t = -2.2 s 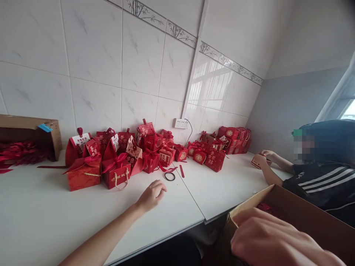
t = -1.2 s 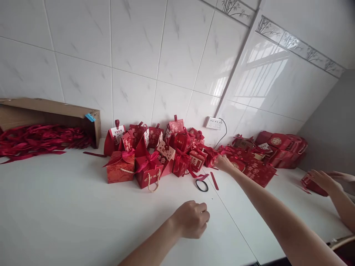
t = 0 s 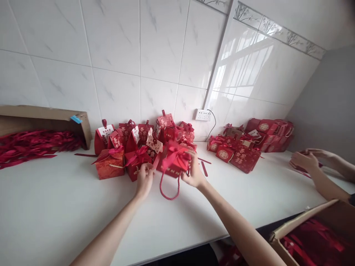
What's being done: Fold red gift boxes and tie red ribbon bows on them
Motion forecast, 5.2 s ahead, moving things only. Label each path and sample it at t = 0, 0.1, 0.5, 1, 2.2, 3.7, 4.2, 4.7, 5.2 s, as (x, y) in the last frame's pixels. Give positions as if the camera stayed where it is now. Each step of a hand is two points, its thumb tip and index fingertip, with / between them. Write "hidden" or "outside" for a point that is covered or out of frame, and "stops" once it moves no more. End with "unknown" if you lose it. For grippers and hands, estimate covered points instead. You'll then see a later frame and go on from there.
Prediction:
red gift box with ribbon bow and red cord handles: (174, 161) (166, 172) (166, 169) (168, 171) (220, 147) (203, 147) (201, 141) stops
left hand: (153, 168)/(154, 166) (149, 167)/(151, 165) (155, 165)/(153, 158) (167, 183)/(158, 159) (162, 181)/(166, 166) (165, 188)/(170, 188) (166, 191)/(169, 191) (167, 190)/(170, 190) (156, 184)/(164, 187)
right hand: (180, 172)/(184, 153) (175, 178)/(175, 159) (177, 182)/(171, 162) (180, 183)/(175, 161) (219, 153)/(229, 150) (197, 152)/(208, 146) (197, 144)/(204, 141) unknown

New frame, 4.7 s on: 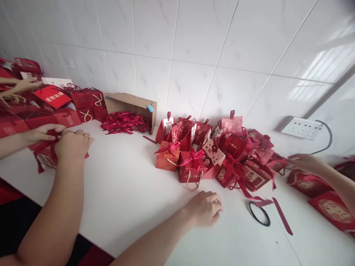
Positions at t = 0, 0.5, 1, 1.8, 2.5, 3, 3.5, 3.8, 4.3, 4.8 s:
red gift box with gold emblem, ribbon and gold rope handles: (191, 168) (188, 169) (229, 177) (225, 198) (223, 198) (223, 201) (228, 198) (228, 203) (240, 234) outside
left hand: (218, 212)/(221, 214) (210, 202)/(217, 209) (201, 180)/(206, 177) (210, 176)/(206, 179) (206, 172)/(206, 172) (180, 155)/(181, 157) (175, 151)/(173, 158) (180, 149)/(183, 151) (263, 151)/(268, 129) (184, 152)/(185, 158)

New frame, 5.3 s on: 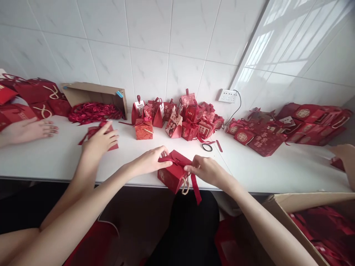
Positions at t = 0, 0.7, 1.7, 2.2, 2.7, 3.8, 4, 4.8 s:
left hand: (172, 163)/(169, 157) (170, 173)/(160, 177) (166, 164)/(158, 172) (163, 167)/(153, 170) (162, 165)/(153, 171) (162, 167)/(154, 177) (163, 166)/(155, 177) (163, 165)/(154, 173)
right hand: (185, 164)/(195, 169) (187, 164)/(192, 169) (188, 160)/(190, 171) (189, 168)/(194, 175) (191, 169)/(193, 178) (190, 170)/(195, 181) (189, 169)/(191, 180) (189, 168)/(192, 178)

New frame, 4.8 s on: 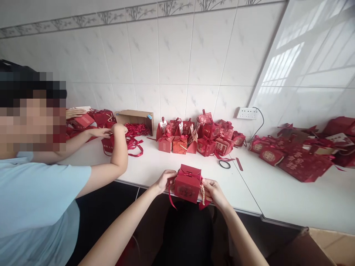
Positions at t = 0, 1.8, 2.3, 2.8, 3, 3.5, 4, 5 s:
red gift box with gold emblem, ribbon and gold rope handles: (187, 184) (185, 170) (191, 176) (193, 182) (195, 179) stops
left hand: (179, 173)/(172, 180) (148, 147)/(146, 159) (176, 178)/(179, 184) (181, 172)/(177, 186) (184, 171)/(179, 180) (183, 161)/(176, 165) (176, 160)/(167, 161) (187, 120)/(192, 125)

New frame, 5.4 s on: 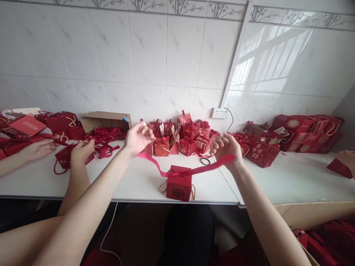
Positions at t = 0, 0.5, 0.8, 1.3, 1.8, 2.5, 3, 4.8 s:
red gift box with gold emblem, ribbon and gold rope handles: (179, 183) (180, 183) (177, 182) (177, 181) (177, 183) (177, 183) (174, 172) (174, 164)
left hand: (152, 123)/(147, 136) (175, 175)/(163, 179) (173, 174)/(165, 181) (170, 175)/(164, 183) (168, 175)/(165, 185) (167, 175)/(165, 184) (165, 166)/(163, 174) unknown
right hand: (215, 133)/(217, 147) (184, 175)/(196, 182) (185, 175)/(192, 181) (183, 178)/(193, 181) (184, 171)/(188, 184) (188, 177)/(193, 183) (182, 165)/(187, 170) (182, 158)/(184, 163)

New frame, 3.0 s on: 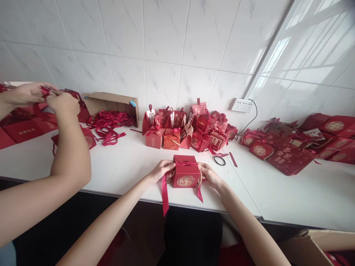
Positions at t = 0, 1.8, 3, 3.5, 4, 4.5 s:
red gift box with gold emblem, ribbon and gold rope handles: (186, 171) (185, 160) stops
right hand: (196, 164)/(201, 170) (196, 155)/(196, 160) (192, 157)/(191, 161) (195, 152)/(193, 158) stops

